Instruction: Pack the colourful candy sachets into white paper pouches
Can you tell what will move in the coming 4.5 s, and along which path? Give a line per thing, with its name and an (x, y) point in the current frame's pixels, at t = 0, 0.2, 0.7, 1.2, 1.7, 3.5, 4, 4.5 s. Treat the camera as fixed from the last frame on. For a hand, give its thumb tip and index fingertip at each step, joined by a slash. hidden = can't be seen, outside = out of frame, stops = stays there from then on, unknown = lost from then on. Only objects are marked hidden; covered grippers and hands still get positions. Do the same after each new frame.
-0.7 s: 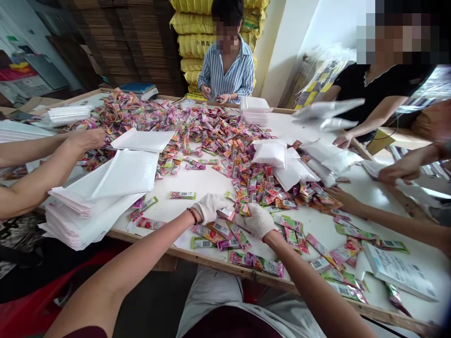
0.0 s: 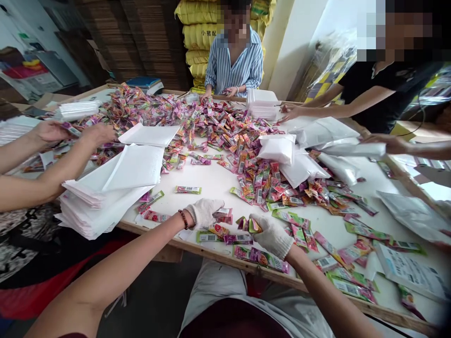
bunch of colourful candy sachets: (249, 225) (242, 239) (264, 250) (250, 247) (275, 237) hidden (266, 221) (274, 205)
bunch of colourful candy sachets: (223, 215) (220, 225) (220, 233) (199, 196) (220, 208) (240, 200) (240, 194) (223, 196)
left hand: (216, 221)/(220, 212) (215, 229)/(216, 221) (215, 241)/(215, 229) (194, 203)/(196, 197) (216, 215)/(220, 204) (238, 209)/(238, 202) (236, 201)/(234, 191) (232, 200)/(230, 203)
right hand: (253, 235)/(247, 227) (246, 241)/(242, 235) (275, 258)/(270, 249) (264, 256)/(256, 248) (281, 248)/(275, 238) unknown

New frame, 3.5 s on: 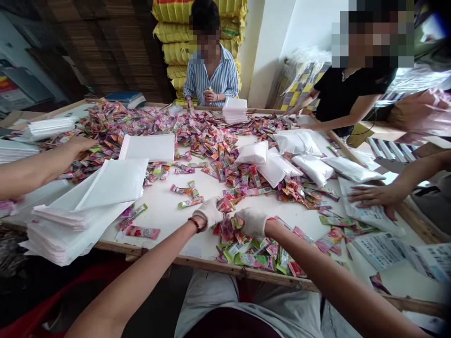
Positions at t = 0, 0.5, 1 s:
bunch of colourful candy sachets: hidden (249, 222) (255, 206)
bunch of colourful candy sachets: (224, 204) (224, 198) (206, 202)
left hand: (223, 213)/(222, 206) (221, 205)/(218, 196) (214, 205)/(213, 208)

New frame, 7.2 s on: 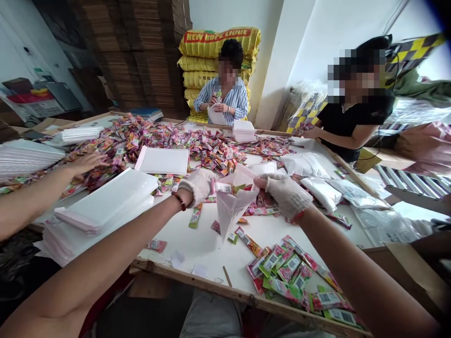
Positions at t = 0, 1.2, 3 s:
white padded pouch: (234, 202) (208, 220) (212, 219)
left hand: (221, 184)/(219, 186) (223, 227)/(226, 215) (198, 226)/(199, 225)

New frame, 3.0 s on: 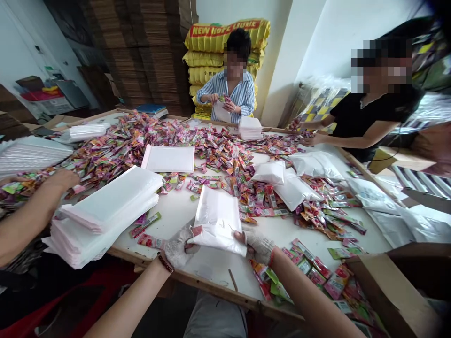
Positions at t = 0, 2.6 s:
left hand: (203, 228)/(204, 226) (262, 225)/(259, 220)
right hand: (231, 233)/(232, 235) (266, 220)/(269, 217)

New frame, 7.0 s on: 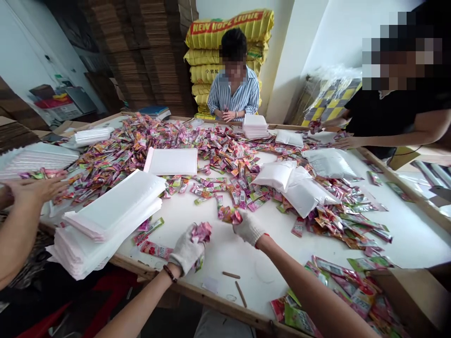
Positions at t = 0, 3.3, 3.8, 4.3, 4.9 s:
white padded pouch: (118, 202) (210, 241) (216, 219) (203, 230) (196, 234)
bunch of colourful candy sachets: (230, 215) (252, 265) (240, 282) (244, 257) (243, 264)
left hand: (204, 240)/(206, 235) (248, 256)/(248, 254) (236, 243)/(241, 242) (241, 237)/(244, 243) (234, 235)/(234, 242)
right hand: (233, 223)/(234, 221) (262, 273)/(254, 253) (242, 286)/(235, 265) (239, 262)/(237, 248) (236, 248)/(237, 241)

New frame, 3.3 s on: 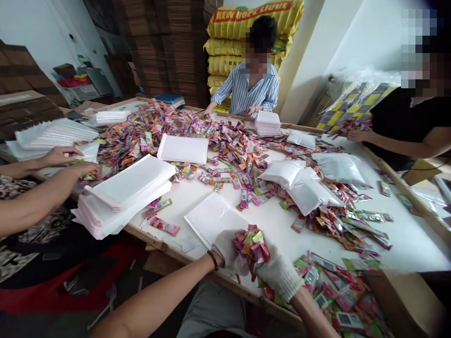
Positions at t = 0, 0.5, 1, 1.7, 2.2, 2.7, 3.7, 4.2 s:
white padded pouch: (215, 222) (222, 203) (209, 211) (203, 214) (204, 214) (200, 212) (258, 191) (254, 226)
bunch of colourful candy sachets: (251, 248) (237, 261) (243, 242) (242, 247) (245, 248) (243, 229) hidden hidden
left hand: (247, 241)/(248, 240) (238, 228)/(242, 228) (243, 223)/(245, 228) (236, 220)/(236, 227) (243, 227)/(245, 233) (233, 211)/(233, 216) (250, 165)/(241, 172) (249, 203)/(249, 195)
right hand: (259, 256)/(253, 239) (239, 265)/(235, 247) (239, 245)/(238, 233) (237, 232)/(239, 227) (242, 231)/(239, 232) (256, 235)/(252, 232) (293, 199)/(301, 207) (267, 253)/(262, 243)

